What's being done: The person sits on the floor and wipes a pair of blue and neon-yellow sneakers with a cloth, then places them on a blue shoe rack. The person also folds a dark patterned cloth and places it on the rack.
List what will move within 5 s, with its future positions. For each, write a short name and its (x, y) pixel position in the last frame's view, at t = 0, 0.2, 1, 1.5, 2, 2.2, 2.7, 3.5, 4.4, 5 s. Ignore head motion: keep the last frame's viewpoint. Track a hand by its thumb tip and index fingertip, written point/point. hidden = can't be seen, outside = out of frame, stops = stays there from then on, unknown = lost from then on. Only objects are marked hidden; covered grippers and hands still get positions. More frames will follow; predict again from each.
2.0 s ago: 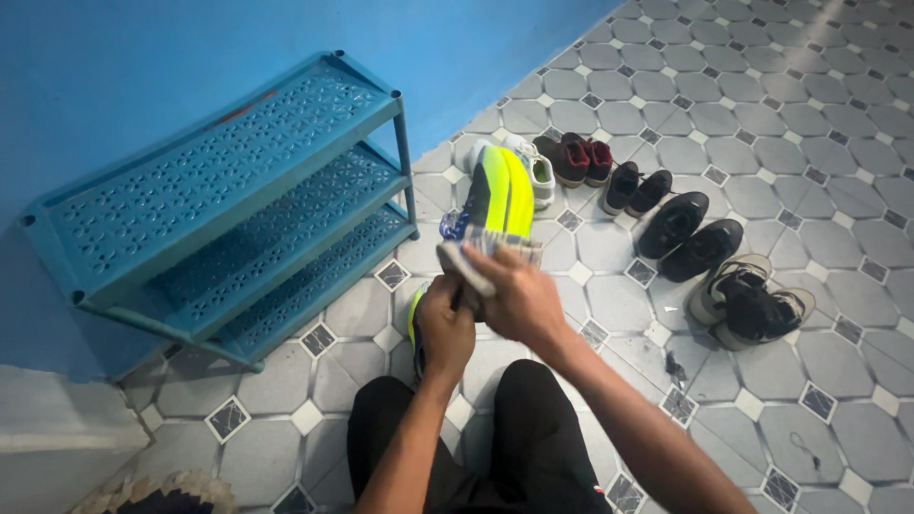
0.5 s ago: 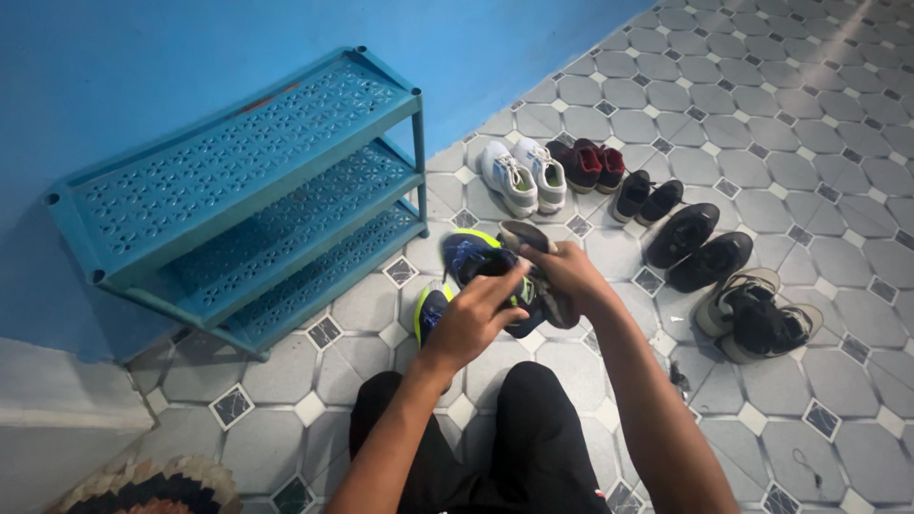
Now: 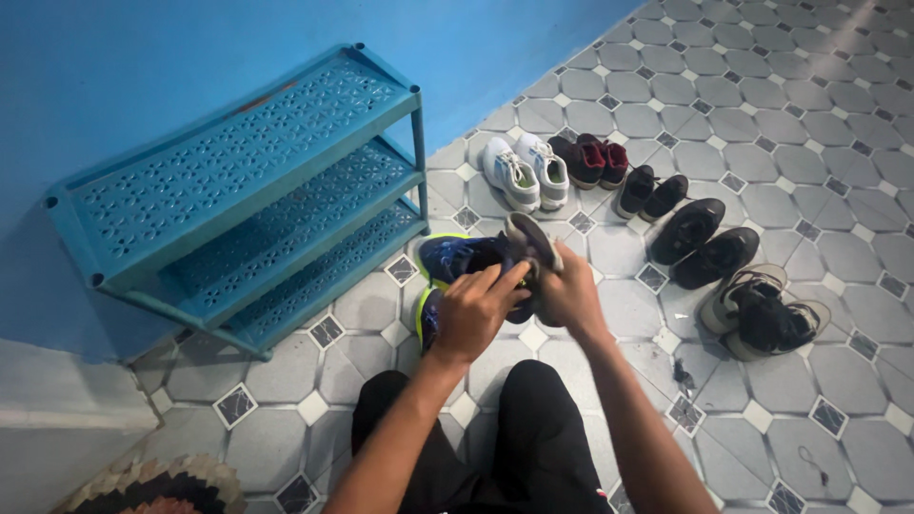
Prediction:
navy and neon-yellow sneaker: (471, 266) (461, 264) (515, 260) (529, 240) (537, 236) (535, 242) (528, 228) (525, 201) (524, 202) (521, 208)
grey checked cloth: (536, 254) (542, 267) (602, 257) (622, 221) (631, 217) (629, 218) (612, 198) (524, 234) (559, 206) (537, 216)
left hand: (527, 294)/(526, 263) (515, 275)/(523, 249) (497, 322)/(487, 189) (487, 288)/(497, 199) (498, 292)/(543, 268) (482, 334)/(535, 277) (486, 298)/(532, 254) (500, 301)/(512, 266) (509, 301)/(524, 268) (507, 303)/(523, 269)
right hand: (536, 255)/(535, 262) (531, 275)/(530, 265) (552, 297)/(571, 244) (572, 271)/(581, 229) (584, 257)/(592, 220) (585, 255)/(590, 225) (575, 227)/(600, 188) (527, 261)/(518, 231) (552, 239)/(551, 203) (529, 237)/(529, 197)

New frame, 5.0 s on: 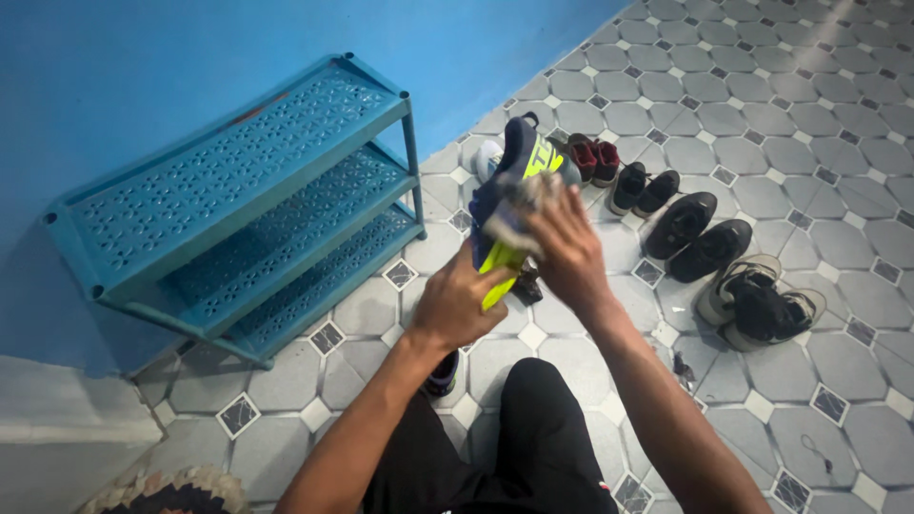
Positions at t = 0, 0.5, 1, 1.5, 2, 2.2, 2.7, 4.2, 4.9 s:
navy and neon-yellow sneaker: (510, 207) (514, 202) (506, 192) (513, 208) (519, 196) (526, 191) (517, 241) (496, 264) (484, 242)
grey checked cloth: (526, 214) (501, 230) (495, 199) (538, 157) (550, 205) (561, 210) (566, 209) (533, 256) (513, 289)
left hand: (500, 301)/(515, 267) (498, 300)/(511, 269) (506, 296)/(508, 263) (515, 293)/(525, 263) (527, 297)/(527, 239) (529, 291)/(513, 202) (539, 242)/(500, 187) (499, 228)/(490, 212) (473, 211)/(465, 203)
right hand: (519, 236)/(517, 197) (510, 265)/(500, 226) (507, 241)/(500, 202) (541, 202)/(538, 164) (543, 232)/(552, 190) (536, 233)/(562, 191) (547, 241)/(566, 198) (533, 285)/(529, 242) (521, 312)/(509, 270)

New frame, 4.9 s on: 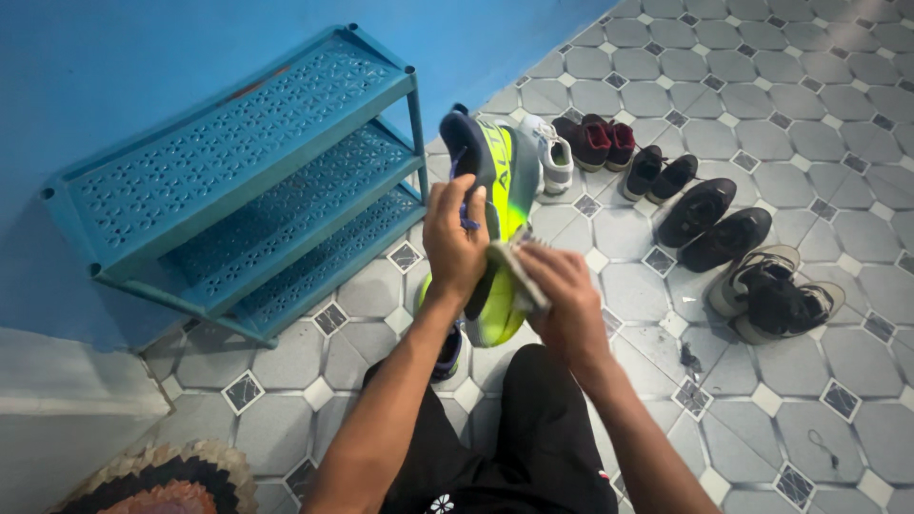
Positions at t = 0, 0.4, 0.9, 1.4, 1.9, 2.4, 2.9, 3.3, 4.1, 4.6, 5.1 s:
navy and neon-yellow sneaker: (491, 221) (500, 223) (476, 210) (476, 218) (471, 220) (488, 227) (496, 215) (509, 212) (386, 218) (275, 230) (251, 221)
grey checked cloth: (520, 271) (529, 254) (503, 293) (497, 303) (542, 247) (553, 245) (522, 256) (541, 256) (447, 217) (330, 197) (248, 182)
left hand: (480, 188)/(473, 180) (495, 192)/(492, 179) (460, 174)/(456, 164) (464, 176)/(460, 171) (425, 196)/(419, 200) (438, 229)/(426, 234) (444, 235)/(453, 240) (453, 231)/(460, 241) (384, 281)/(343, 214) (240, 238)/(220, 204) (195, 213)/(184, 187)
right hand: (527, 296)/(516, 252) (535, 274)/(527, 232) (511, 314)/(499, 279) (502, 336)/(478, 312) (528, 266)/(527, 241) (542, 239)/(557, 232) (485, 264)/(540, 198) (520, 233)/(542, 206) (402, 178)/(405, 194) (280, 188)/(303, 182) (250, 204)/(251, 178)

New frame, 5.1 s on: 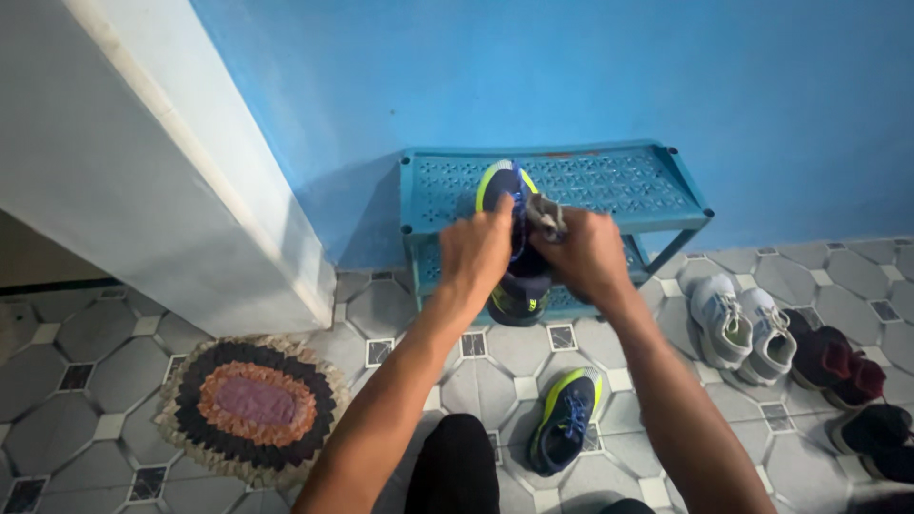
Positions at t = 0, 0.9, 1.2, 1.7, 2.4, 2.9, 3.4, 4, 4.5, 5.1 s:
navy and neon-yellow sneaker: (514, 246) (506, 204) (507, 205) (512, 203) (497, 180) stops
grey checked cloth: (546, 224) (523, 163) (523, 165) (543, 151) (648, 301) (662, 360) (675, 372) (697, 347) (723, 368) (704, 384)
left hand: (498, 222)/(503, 202) (497, 165)/(494, 164) (496, 171)/(495, 156) (513, 156)/(505, 138) (630, 266)/(617, 235) (663, 345)/(646, 326) (687, 338)/(674, 334) (700, 339)/(668, 308) (717, 359)/(709, 351) (693, 379)/(670, 323)
right hand: (536, 241)/(548, 222) (517, 176)/(527, 152) (526, 173)/(523, 148) (535, 159)/(538, 137) (684, 268)/(663, 271) (672, 364)/(668, 360) (690, 382)/(693, 364) (701, 375)/(715, 358) (760, 357)/(769, 341) (757, 371)/(785, 369)

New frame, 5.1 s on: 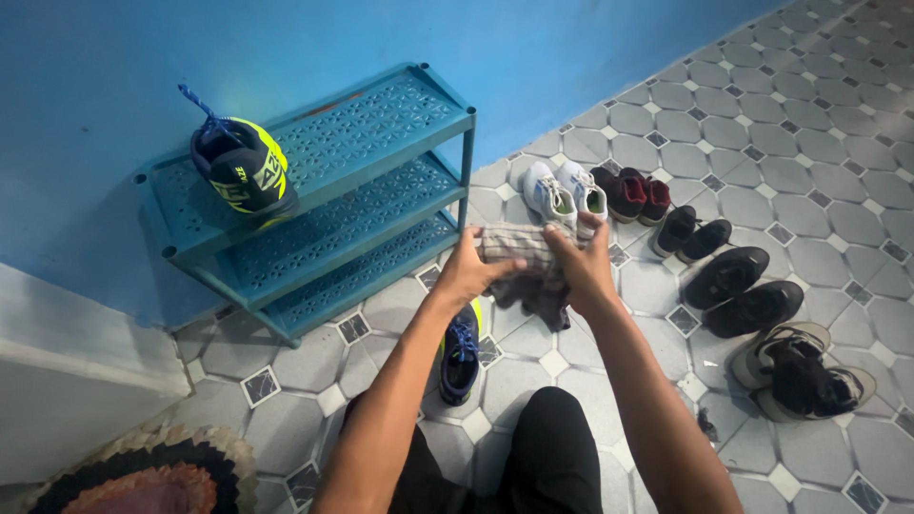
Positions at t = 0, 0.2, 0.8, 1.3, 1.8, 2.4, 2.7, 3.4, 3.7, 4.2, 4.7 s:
navy and neon-yellow sneaker: (460, 353) (460, 353) (460, 353) (460, 353) (460, 343) (462, 338) (463, 326) (552, 194) (593, 191) (614, 215) (619, 234)
grey checked cloth: (524, 260) (527, 278) (522, 297) (515, 293) (505, 342) (505, 352) (510, 349) (545, 281) (580, 260) (575, 279) (585, 284)
left hand: (513, 261)/(481, 224) (507, 284)/(503, 223) (513, 275)/(519, 257) (475, 284)/(457, 264) (478, 365)/(461, 347) (462, 343)/(459, 371) (464, 323)/(469, 328) (534, 226)/(539, 226) (559, 218)/(561, 227) (562, 218)/(566, 218) (579, 260)/(571, 192)
right hand: (550, 229)/(573, 215) (550, 240)/(550, 230) (517, 302)/(522, 258) (521, 287)/(523, 284) (515, 337)/(508, 337) (513, 347)/(506, 349) (520, 342)/(513, 345) (543, 299)/(550, 264) (598, 281)/(615, 237) (617, 269)/(602, 262) (649, 248)/(622, 233)

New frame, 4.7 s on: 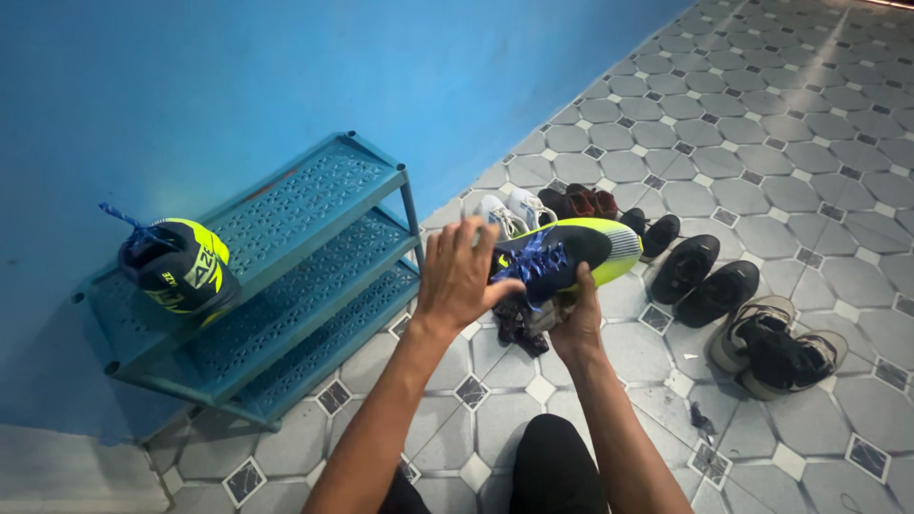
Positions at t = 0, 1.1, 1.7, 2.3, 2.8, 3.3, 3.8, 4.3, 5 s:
navy and neon-yellow sneaker: (550, 258) (528, 217) (516, 219) (517, 209) (522, 206) (525, 212) (523, 208) (505, 210) (486, 235)
grey checked cloth: (537, 311) (583, 254) (565, 202) (586, 185) (584, 169) (564, 175) (548, 185) (531, 192) (552, 219)
left hand: (521, 291)/(496, 228) (481, 286)/(495, 210) (491, 290)/(482, 193) (495, 291)/(475, 184) (497, 288)/(481, 188) (496, 294)/(491, 200) (470, 280)/(495, 209) (453, 234)/(492, 209) (458, 234)/(475, 217)
right hand: (585, 264)/(561, 254) (580, 261)/(602, 226) (544, 240)/(554, 197) (566, 216)/(591, 165) (570, 197)/(591, 146) (567, 192)/(564, 156) (552, 216)/(548, 177) (541, 229)/(522, 188) (552, 207)/(556, 186)

